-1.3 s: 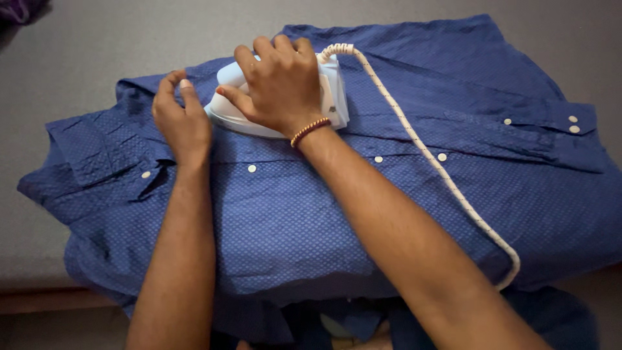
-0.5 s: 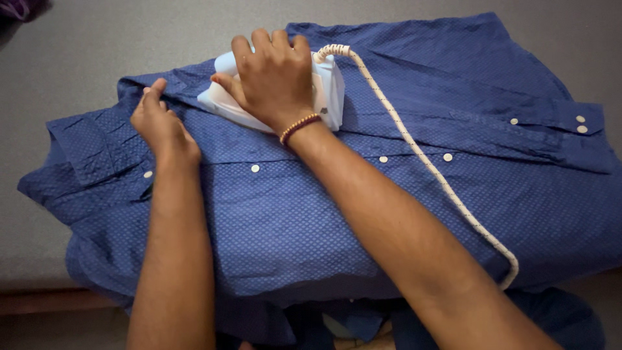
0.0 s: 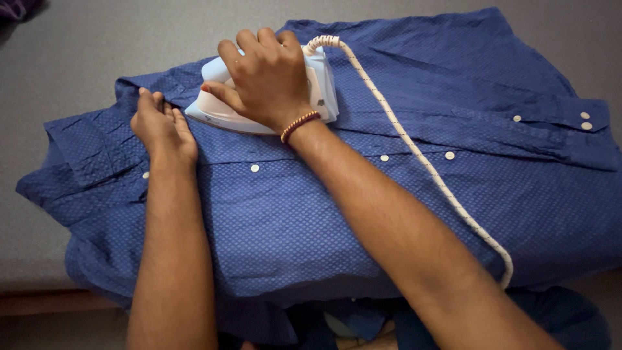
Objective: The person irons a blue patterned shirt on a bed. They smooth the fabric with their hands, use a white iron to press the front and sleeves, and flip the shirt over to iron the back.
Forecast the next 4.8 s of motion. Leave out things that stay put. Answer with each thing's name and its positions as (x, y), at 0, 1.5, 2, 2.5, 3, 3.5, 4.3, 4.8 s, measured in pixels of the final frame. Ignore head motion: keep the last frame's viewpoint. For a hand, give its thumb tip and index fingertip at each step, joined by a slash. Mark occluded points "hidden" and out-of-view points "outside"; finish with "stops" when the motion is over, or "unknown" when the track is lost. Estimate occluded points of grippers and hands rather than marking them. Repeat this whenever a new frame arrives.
white and light blue iron: (264, 96) (261, 93) (290, 96) (339, 90) (377, 66) (373, 76) (380, 66) (368, 90)
left hand: (141, 92)/(159, 91) (168, 74)/(145, 83) (179, 81)/(140, 89) (216, 113)/(154, 88) (219, 113)/(163, 89) (217, 103)/(191, 78) (254, 114)/(257, 102) (254, 114)/(255, 101)
right hand: (204, 86)/(235, 56) (197, 82)/(227, 53) (236, 84)/(263, 55) (292, 78)/(322, 51) (333, 40)/(364, 17) (339, 65)/(364, 36) (337, 43)/(371, 21) (329, 77)/(360, 58)

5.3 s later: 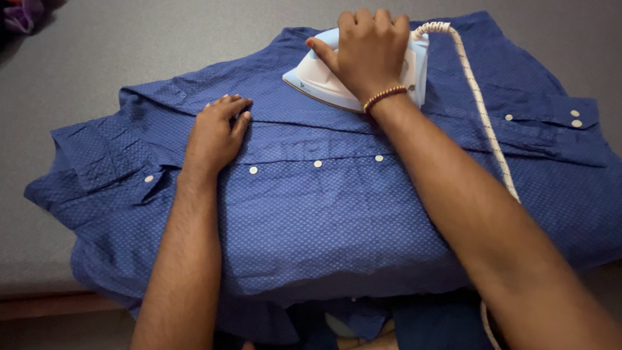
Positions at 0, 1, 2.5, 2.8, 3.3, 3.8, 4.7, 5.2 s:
white and light blue iron: (358, 73) (358, 100) (374, 105) (376, 105) (374, 112) (366, 100) (354, 96) (339, 102)
left hand: (247, 114)/(249, 103) (244, 113)/(242, 98) (240, 114)/(238, 99) (240, 114)/(238, 100) (240, 116)/(239, 101) (233, 114)/(232, 98) (217, 117)/(224, 97) (211, 113)/(213, 96)
right hand: (308, 43)/(349, 34) (313, 88)/(354, 70) (322, 72)/(371, 70) (329, 73)/(366, 56) (356, 111)/(348, 78) (332, 80)/(356, 62) (309, 80)/(341, 59) (298, 94)/(319, 64)

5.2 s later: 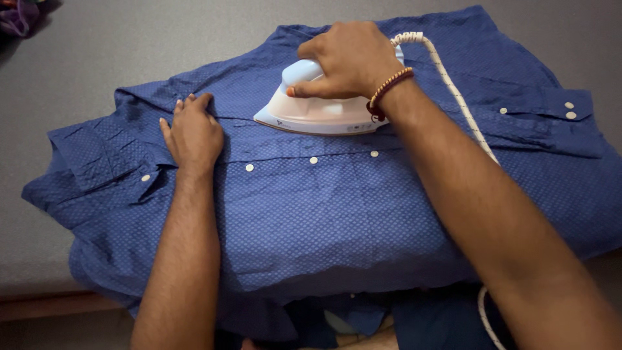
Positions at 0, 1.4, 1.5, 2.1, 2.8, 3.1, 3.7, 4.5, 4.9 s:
white and light blue iron: (330, 99) (294, 96) (293, 95) (294, 94) (297, 97) (311, 85) (373, 59) (386, 67) (385, 83)
left hand: (205, 112)/(207, 96) (200, 109)/(200, 93) (198, 110)/(201, 94) (195, 115)/(198, 95) (196, 108)/(195, 98) stops
right hand: (289, 92)/(310, 62) (254, 85)/(276, 58) (251, 85)/(275, 58) (241, 79)/(272, 57) (244, 78)/(277, 57) (258, 61)/(289, 43) (328, 30)/(360, 15) (351, 56)/(374, 34) (350, 79)/(378, 56)

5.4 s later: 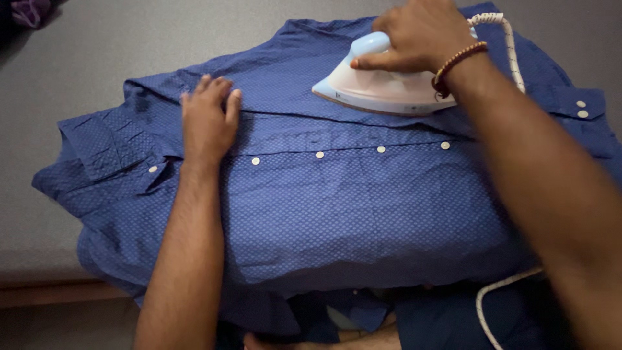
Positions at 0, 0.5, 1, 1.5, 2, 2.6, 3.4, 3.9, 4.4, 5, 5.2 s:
white and light blue iron: (391, 78) (390, 75) (382, 78) (380, 71) (366, 82) (363, 70) (355, 72) (354, 65) (347, 75) (336, 75) (333, 73)
left hand: (240, 94)/(235, 89) (254, 100)/(250, 101) (248, 94)/(241, 101) (247, 94)/(239, 102) (242, 95)/(240, 93) (239, 98)/(237, 90) (234, 98)/(230, 88) (253, 106)/(251, 97) (237, 83)/(229, 91) (226, 75)/(220, 74) (224, 75)/(219, 74)
right hand: (356, 69)/(386, 45) (349, 59)/(383, 34) (341, 69)/(373, 40) (336, 53)/(374, 33) (328, 77)/(359, 50) (319, 53)/(355, 32) (312, 58)/(348, 34) (303, 46)/(345, 18) (303, 71)/(343, 43) (289, 70)/(331, 44) (284, 63)/(325, 39)

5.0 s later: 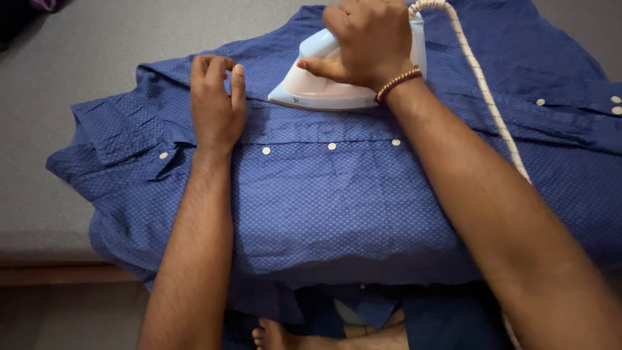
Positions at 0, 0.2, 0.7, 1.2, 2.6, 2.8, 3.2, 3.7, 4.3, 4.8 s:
white and light blue iron: (350, 69) (347, 66) (336, 74) (321, 80) (413, 53) (437, 49) (494, 48) (530, 51) (541, 63) (545, 51)
left hand: (240, 68)/(234, 66) (238, 67)/(233, 66) (229, 61)/(226, 62) (210, 55)/(211, 60) (241, 93)/(220, 83) stops
right hand: (303, 63)/(346, 37) (298, 56)/(340, 31) (284, 69)/(324, 38) (267, 71)/(309, 39) (375, 43)/(405, 18) (404, 40)/(432, 14) (457, 35)/(497, 9) (497, 30)/(546, 7) (517, 52)/(557, 22) (515, 28)/(570, 11)

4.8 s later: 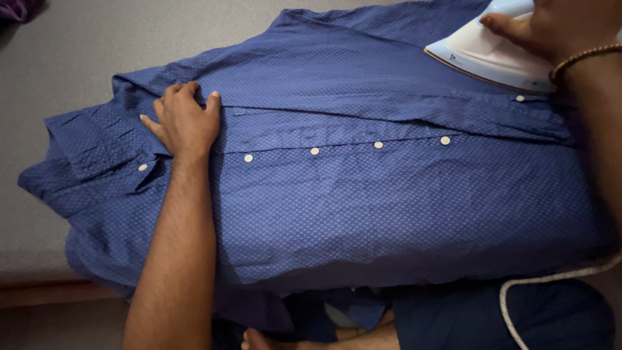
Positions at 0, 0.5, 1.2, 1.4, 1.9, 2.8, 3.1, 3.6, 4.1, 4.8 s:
white and light blue iron: (517, 47) (504, 65) (483, 97) (492, 102) (495, 86) (422, 61) (344, 85) (356, 58) (349, 82) (371, 94)
left hand: (217, 96)/(195, 86) (218, 95)/(196, 85) (218, 95)/(197, 84) (219, 95)/(197, 84) (219, 95)/(199, 84) (214, 95)/(207, 83) (204, 95)/(205, 82) (259, 105)/(254, 85) (217, 102)/(190, 83) (218, 102)/(189, 83)

